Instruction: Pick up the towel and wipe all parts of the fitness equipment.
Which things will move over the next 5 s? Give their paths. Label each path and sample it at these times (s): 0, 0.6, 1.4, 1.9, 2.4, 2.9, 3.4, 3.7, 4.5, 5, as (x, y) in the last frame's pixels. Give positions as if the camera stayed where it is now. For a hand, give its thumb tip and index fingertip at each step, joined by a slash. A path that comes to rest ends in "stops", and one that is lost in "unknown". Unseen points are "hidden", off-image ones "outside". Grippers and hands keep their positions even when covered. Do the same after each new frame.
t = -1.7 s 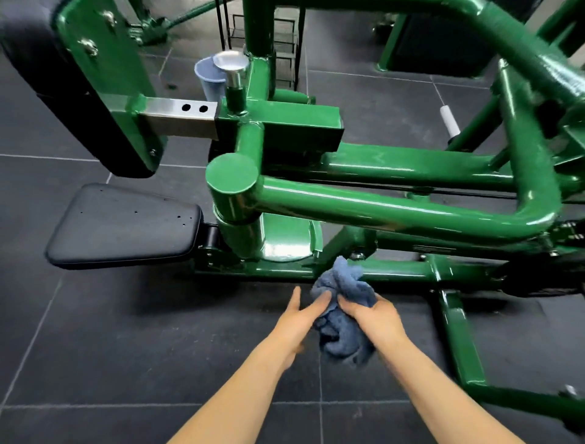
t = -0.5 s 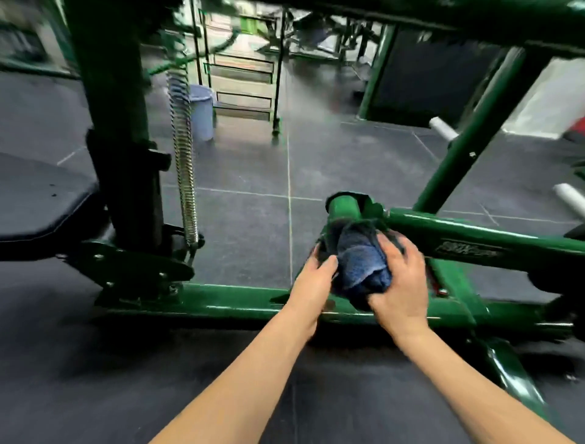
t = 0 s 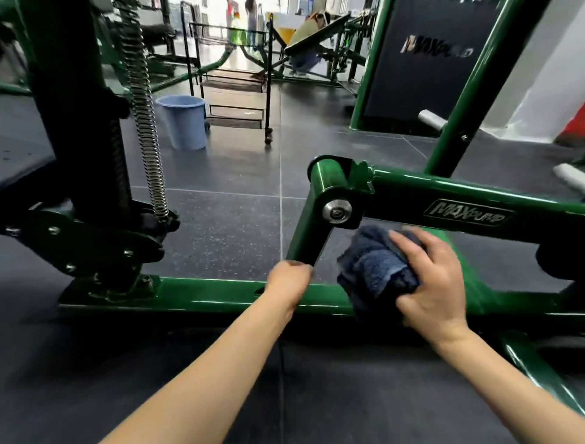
blue towel: (375, 272) (361, 223) (385, 205) (439, 217) (484, 226) (548, 227) (562, 228) (568, 230) (565, 208) (532, 230)
left hand: (316, 270)/(318, 274) (302, 210)/(316, 213) (362, 245)/(363, 241) (436, 255)/(429, 241) (443, 226)/(441, 193) (507, 240)/(518, 183) (498, 211)/(517, 185) (501, 209)/(520, 185) (507, 214)/(522, 185) (508, 226)/(532, 186)
right hand: (397, 278)/(394, 230) (368, 228)/(386, 190) (384, 212)/(412, 177) (459, 222)/(475, 196) (458, 226)/(497, 207) (556, 224)/outside (579, 227)/outside (581, 231)/outside outside (543, 240)/(561, 231)

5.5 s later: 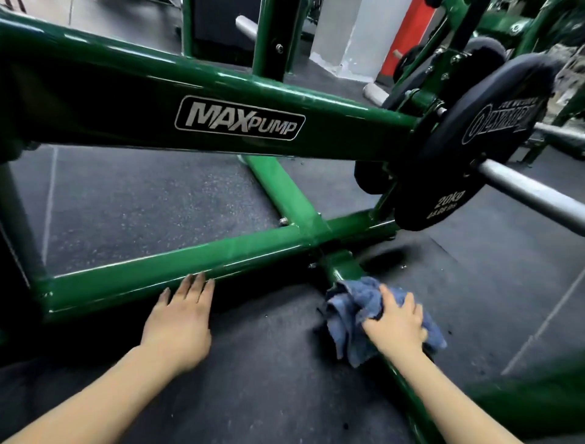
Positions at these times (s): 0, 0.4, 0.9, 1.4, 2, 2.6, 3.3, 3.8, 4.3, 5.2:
blue towel: (366, 316) (359, 303) (403, 362) (331, 257) (274, 258) (202, 267) (154, 280) (12, 276) (5, 253) (172, 277)
left hand: (209, 320)/(211, 269) (193, 317)/(194, 273) (191, 315)/(193, 272) (210, 307)/(203, 258) (157, 308)/(142, 267) (110, 338)/(101, 290) outside outside outside outside
right hand: (366, 316)/(384, 282) (332, 299)/(352, 262) (372, 391)/(396, 348) (309, 248)/(327, 228) (268, 279)/(264, 238) (191, 288)/(180, 246) (135, 312)/(125, 264) (4, 290)/(24, 242) outside/(32, 238) (148, 308)/(144, 262)

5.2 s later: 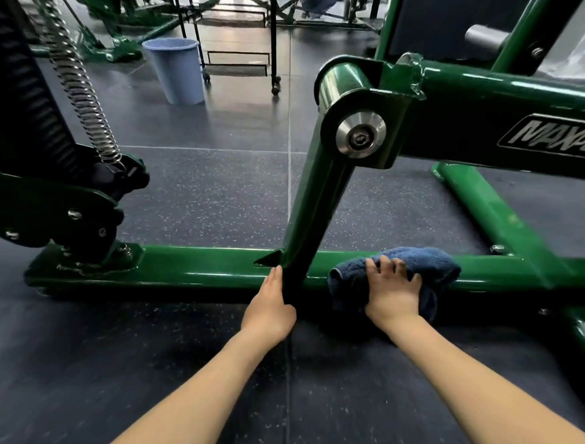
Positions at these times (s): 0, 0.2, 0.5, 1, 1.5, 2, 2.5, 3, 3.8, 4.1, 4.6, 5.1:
blue towel: (393, 277) (371, 271) (353, 271) (245, 319) (218, 310) (250, 345) (250, 315) (248, 316) (205, 310) (206, 304) (156, 322) (157, 302)
left hand: (282, 306)/(278, 259) (291, 313)/(279, 261) (291, 314)/(280, 266) (235, 269)/(267, 304) (206, 293)/(210, 296) (243, 309)/(250, 296) (238, 272)/(237, 272) (231, 271)/(233, 271) (186, 266)/(185, 266) (187, 264)/(181, 270) (146, 282)/(148, 300) (136, 253)/(135, 270)
right hand: (370, 298)/(370, 257) (338, 294)/(334, 252) (329, 297)/(313, 264) (250, 330)/(241, 278) (241, 313)/(214, 278) (271, 293)/(270, 287) (259, 280)/(261, 258) (262, 295)/(259, 290) (219, 274)/(220, 260) (225, 272)/(231, 259) (144, 283)/(135, 260) (147, 253)/(150, 241)

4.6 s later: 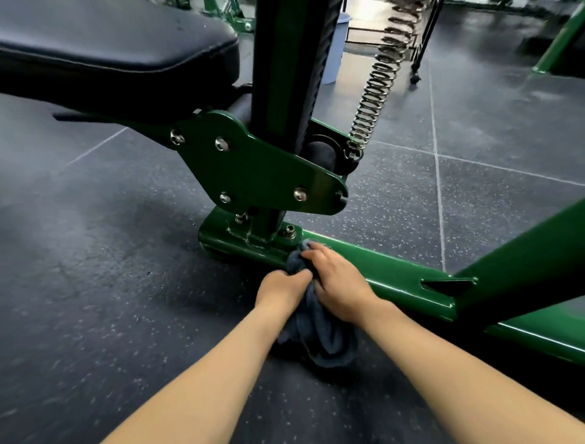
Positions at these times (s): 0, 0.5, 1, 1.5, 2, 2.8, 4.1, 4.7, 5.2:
blue towel: (315, 316) (309, 292) (289, 304) (324, 314) (409, 361) (412, 371) (384, 278) (335, 272) (318, 286)
left hand: (311, 271)/(304, 288) (299, 236)/(291, 252) (266, 258)/(274, 271) (314, 264)/(307, 287) (401, 307)/(394, 324) (398, 314)/(405, 325) (282, 296)/(260, 301) (262, 290)/(261, 261) (255, 287)/(263, 246)
right hand: (313, 273)/(302, 245) (309, 239)/(307, 225) (288, 254)/(280, 241) (337, 293)/(335, 278) (425, 315)/(420, 316) (419, 314)/(407, 301) (355, 298)/(340, 268) (297, 279)/(298, 255) (290, 278)/(301, 230)

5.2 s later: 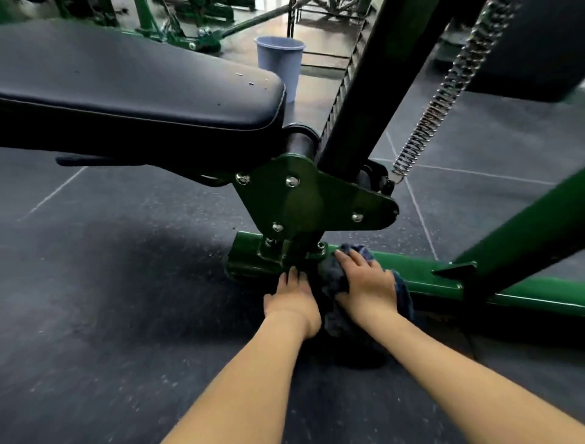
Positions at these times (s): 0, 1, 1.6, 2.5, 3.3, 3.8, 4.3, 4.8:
blue towel: (364, 293) (311, 302) (300, 289) (302, 296) (258, 292) (301, 296) (300, 291) (319, 262)
left hand: (304, 305)/(298, 266) (257, 308)/(259, 270) (244, 300)/(239, 264) (234, 299)/(228, 264) (211, 278)/(216, 274) (230, 288)/(228, 252) (242, 289)/(239, 256) (253, 235)/(259, 218)
right hand: (336, 290)/(335, 246) (280, 293)/(278, 269) (265, 292)/(255, 262) (274, 309)/(265, 270) (222, 263)/(241, 229) (272, 308)/(267, 264) (271, 275)/(266, 235) (324, 297)/(300, 247)

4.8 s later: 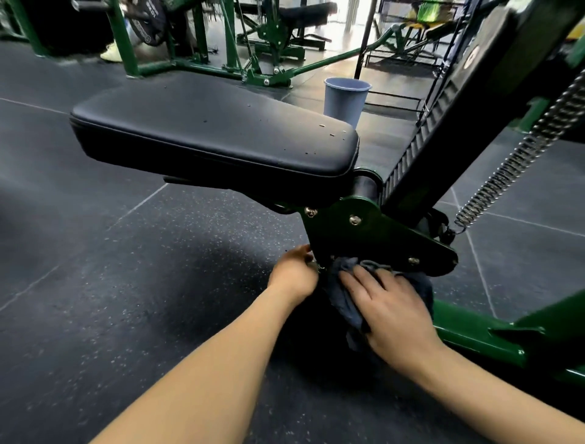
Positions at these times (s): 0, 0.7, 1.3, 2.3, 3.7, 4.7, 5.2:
blue towel: (370, 298) (376, 301) (368, 268) (366, 275) (428, 303) (448, 317) (433, 296)
left hand: (309, 261)/(316, 245) (307, 252)/(316, 242) (315, 259)/(312, 225) (283, 264)/(296, 234) (367, 291)/(385, 243) (370, 295)/(383, 249) (397, 251)/(389, 195)
right hand: (372, 333)/(353, 280) (368, 310)/(357, 277) (375, 268)/(367, 232) (318, 268)/(320, 258) (446, 345)/(434, 274) (458, 346)/(445, 294) (436, 316)/(425, 270)

